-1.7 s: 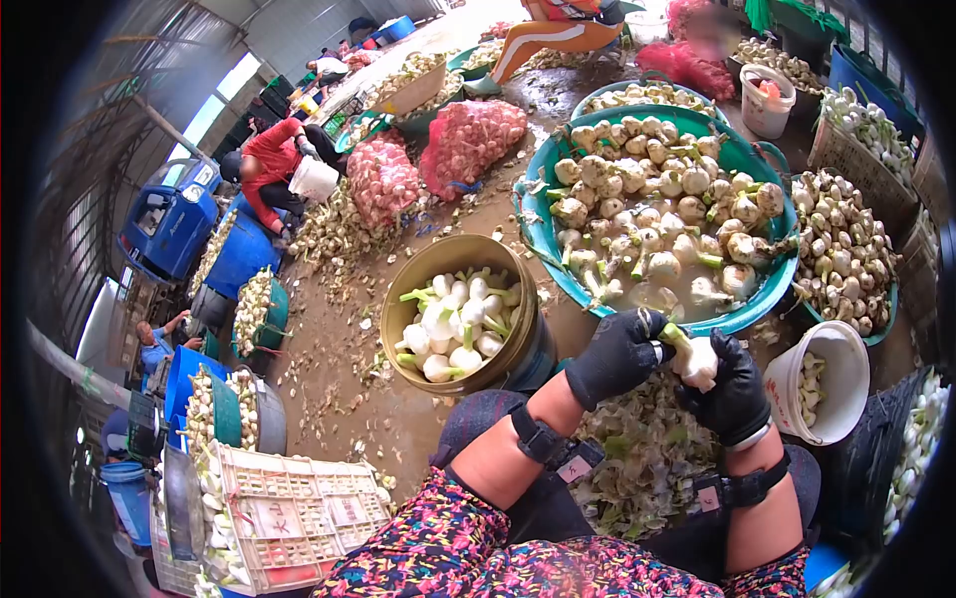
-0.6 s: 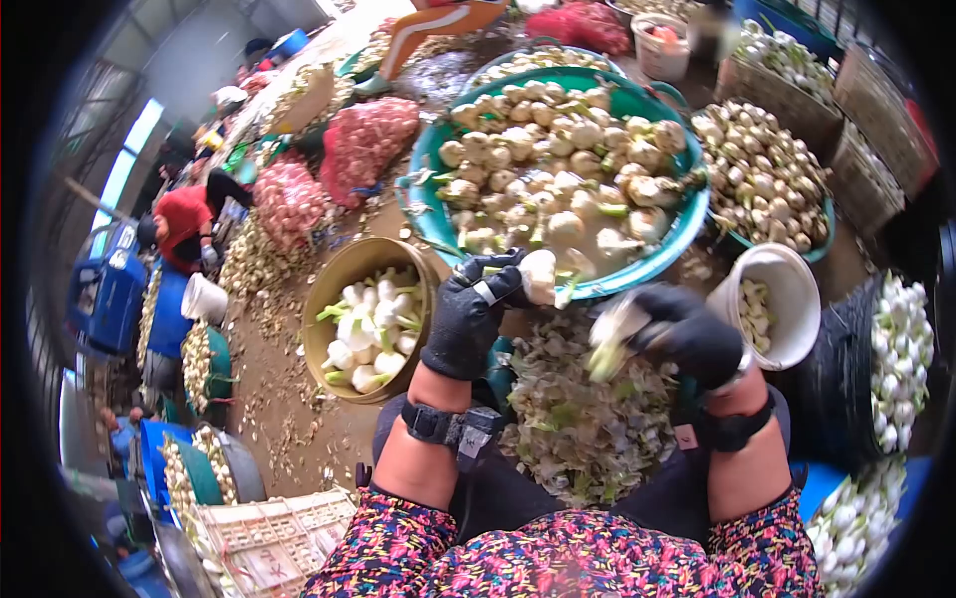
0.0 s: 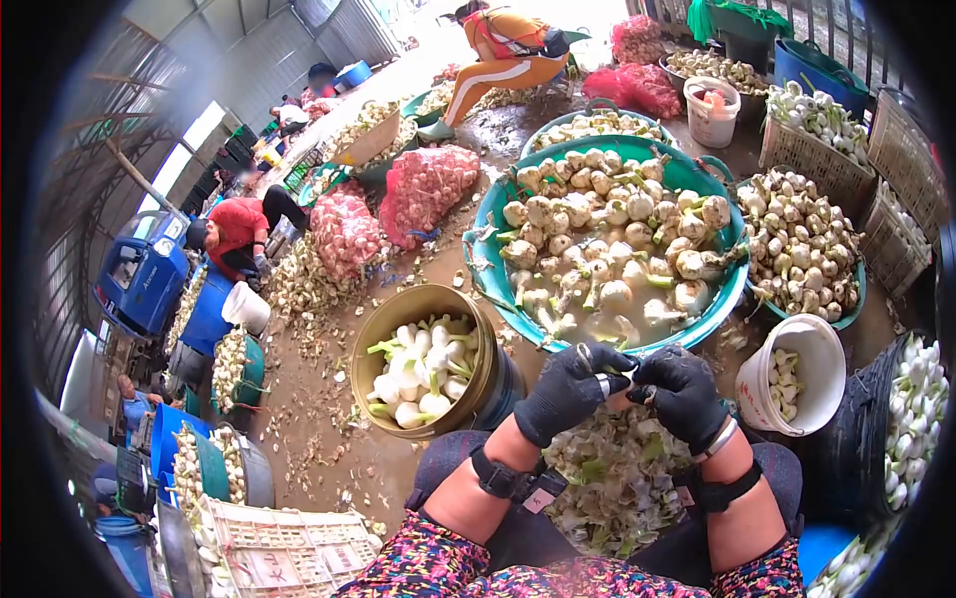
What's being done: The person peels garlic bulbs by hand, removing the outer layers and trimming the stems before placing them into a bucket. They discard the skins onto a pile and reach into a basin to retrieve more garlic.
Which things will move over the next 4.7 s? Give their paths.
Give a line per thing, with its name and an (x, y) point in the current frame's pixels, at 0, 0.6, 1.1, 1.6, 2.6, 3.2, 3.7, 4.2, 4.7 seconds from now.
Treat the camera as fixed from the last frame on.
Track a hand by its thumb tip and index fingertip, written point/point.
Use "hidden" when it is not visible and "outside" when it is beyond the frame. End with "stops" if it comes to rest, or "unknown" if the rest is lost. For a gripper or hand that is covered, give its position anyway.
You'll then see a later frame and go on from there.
white garlic bulb with green stem: (621, 389) (598, 333) (591, 357) hidden hidden hidden hidden hidden hidden
left hand: (623, 383)/(630, 366) (563, 324)/(584, 310) (555, 350)/(567, 332) (639, 321)/(643, 306) (618, 320)/(620, 318) (623, 352)/(625, 344) (612, 359)/(621, 346) (607, 354)/(623, 342) (623, 353)/(630, 330)
right hand: (638, 394)/(644, 379) (657, 406)/(662, 396) (633, 401)/(624, 387) (639, 438)/(628, 427) (654, 399)/(656, 374) (634, 377)/(656, 329) (644, 365)/(645, 327) (676, 333)/(637, 350) (635, 384)/(643, 334)

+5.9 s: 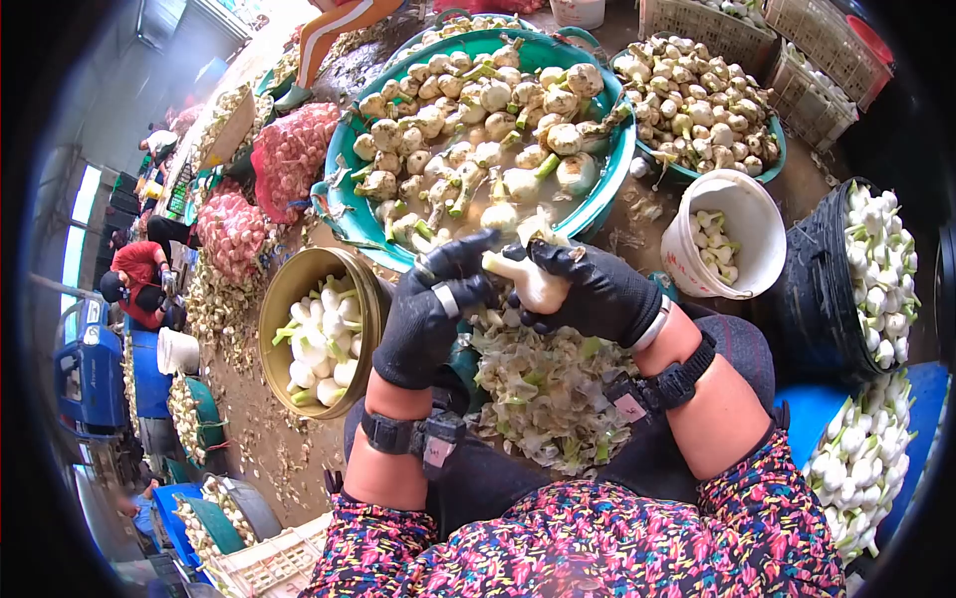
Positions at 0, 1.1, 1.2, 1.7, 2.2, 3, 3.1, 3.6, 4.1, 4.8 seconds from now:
garlic bulb with short pale stem: (539, 284) (506, 261) (509, 264) (503, 238) (515, 237) (519, 248) (523, 252) (517, 268) hidden hidden
large garlic bulb with long green stem: (499, 218) (499, 218) (499, 218) (499, 218) (499, 218) (499, 218) (499, 218) (499, 218) (499, 218) (523, 233)
left hand: (488, 283)/(494, 236) (488, 262)/(488, 240) (480, 255)/(488, 239) (458, 244)/(487, 228) (487, 255)/(515, 232) (493, 272)/(503, 241) (497, 271)/(508, 240) (487, 288)/(496, 259) (518, 381)/(522, 360) (535, 224)/(532, 210)
right hand: (537, 250)/(504, 265) (530, 282)/(529, 246) (535, 285)/(531, 260) (538, 259)/(540, 246) (550, 252)/(548, 225) (560, 267)/(551, 238) (567, 261)/(555, 236) (587, 244)/(580, 246) (534, 272)/(529, 254) (611, 191)/(606, 186)

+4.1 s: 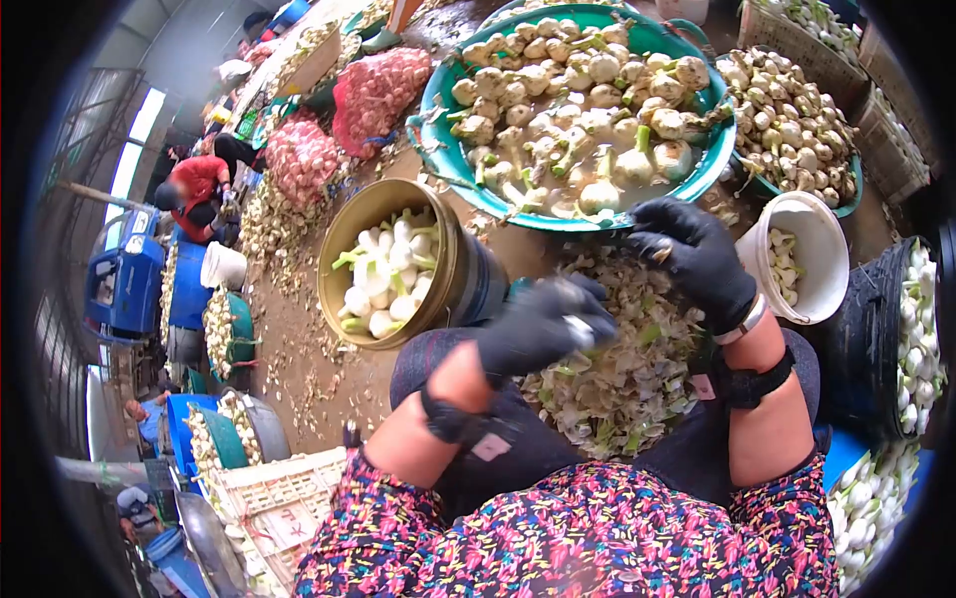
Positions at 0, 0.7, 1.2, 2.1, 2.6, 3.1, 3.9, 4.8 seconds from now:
large garlic bulb with long green stem: (599, 197) (620, 210) (636, 220) (614, 235) (614, 285) (597, 255) (586, 233) (416, 210)
left hand: (601, 341)/(605, 322) (630, 197)/(628, 184) (583, 176)/(596, 156) (593, 226)/(601, 212) (602, 251)/(606, 237) (584, 218)/(593, 202) (594, 208)/(590, 195) (604, 201)/(621, 185)
right hand: (638, 237)/(634, 219) (721, 178)/(716, 172) (646, 222)/(654, 189) (630, 230)/(623, 190) (658, 232)/(610, 252) (640, 223)/(633, 213) (610, 256)/(619, 246) (680, 208)/(683, 193)

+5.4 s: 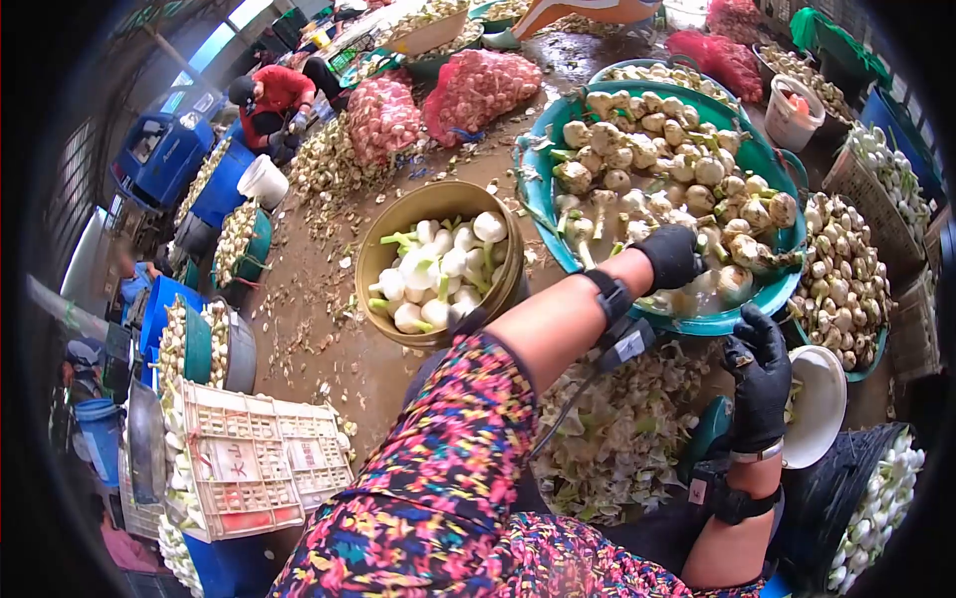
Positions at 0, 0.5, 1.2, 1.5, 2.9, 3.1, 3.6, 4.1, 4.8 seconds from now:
garlic bulb with thick green stem: (708, 315) (688, 326) (686, 334) (685, 333) (684, 340) (676, 342) (488, 203) (484, 226) (484, 226)
garlic bulb with pale green stem: hidden hidden hidden hidden hidden hidden hidden (661, 261) (682, 332)
left hand: (702, 266)/(689, 262) (671, 305)/(671, 309) (663, 316)/(669, 308) (673, 323)/(681, 315) (673, 324)/(686, 305) (677, 322)/(689, 304) (467, 183)/(472, 174) (650, 276)/(654, 248) (661, 322)/(665, 290)
right hand: (734, 342)/(745, 311) (676, 343)/(691, 297) (715, 332)/(700, 306) (709, 327)/(697, 304) (702, 360)/(720, 328) (696, 364)/(709, 340) (650, 421)/(647, 412) (671, 384)/(673, 370) (666, 357)/(693, 305)

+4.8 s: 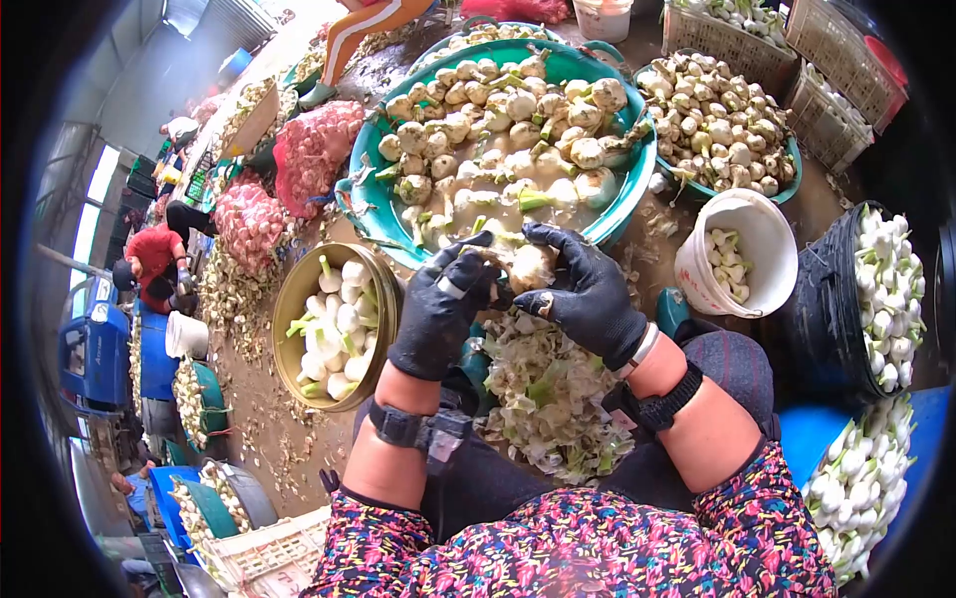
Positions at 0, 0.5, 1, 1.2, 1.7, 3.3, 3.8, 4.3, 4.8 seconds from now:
garlic bulb with pale green stem: (529, 268) (529, 267) (538, 264) (537, 274) (547, 293) (403, 251) hidden hidden hidden
left hand: (498, 271)/(492, 241) (493, 268)/(501, 250) (507, 269)/(515, 254) (511, 282)/(515, 266) (501, 301)/(517, 282) (367, 259)/(376, 236) (488, 236)/(500, 229) (499, 257)/(518, 238) (501, 288)/(510, 273)
right hand: (523, 300)/(525, 237) (527, 289)/(530, 235) (539, 270)/(536, 233) (540, 271)/(537, 236) (564, 251)/(525, 276) (570, 367)/(568, 357) (547, 330)/(551, 316) (530, 288)/(540, 230) (539, 284)/(534, 246)

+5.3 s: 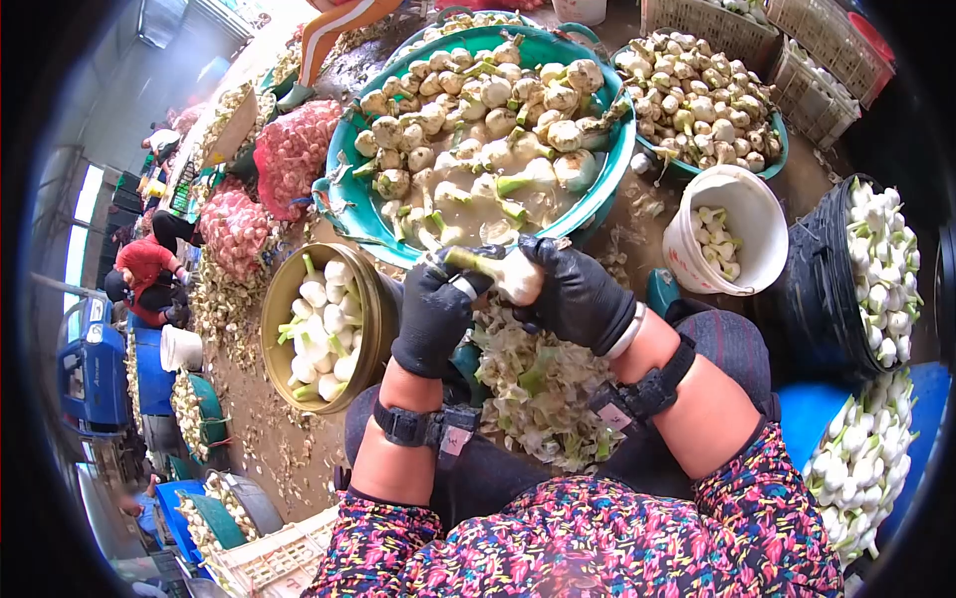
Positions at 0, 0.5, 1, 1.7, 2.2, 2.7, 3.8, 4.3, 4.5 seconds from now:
garlic bulb with slender green stem: (518, 278) (520, 261) (524, 278) (520, 303) (516, 254) (472, 262) (500, 272) (375, 246) hidden
left hand: (477, 277)/(490, 266) (497, 279)/(501, 253) (502, 288)/(504, 259) (479, 290)/(487, 265) (502, 274)/(494, 237) (445, 269)/(450, 249) (471, 283)/(472, 255) (342, 264)/(353, 257) (270, 285)/(269, 260)
right hand: (529, 242)/(495, 261) (529, 241)/(518, 236) (533, 233)/(512, 258) (519, 297)/(500, 280) (524, 265)/(518, 225) (519, 328)/(508, 314) (523, 279)/(522, 247) (558, 290)/(563, 283) (559, 359)/(551, 354)

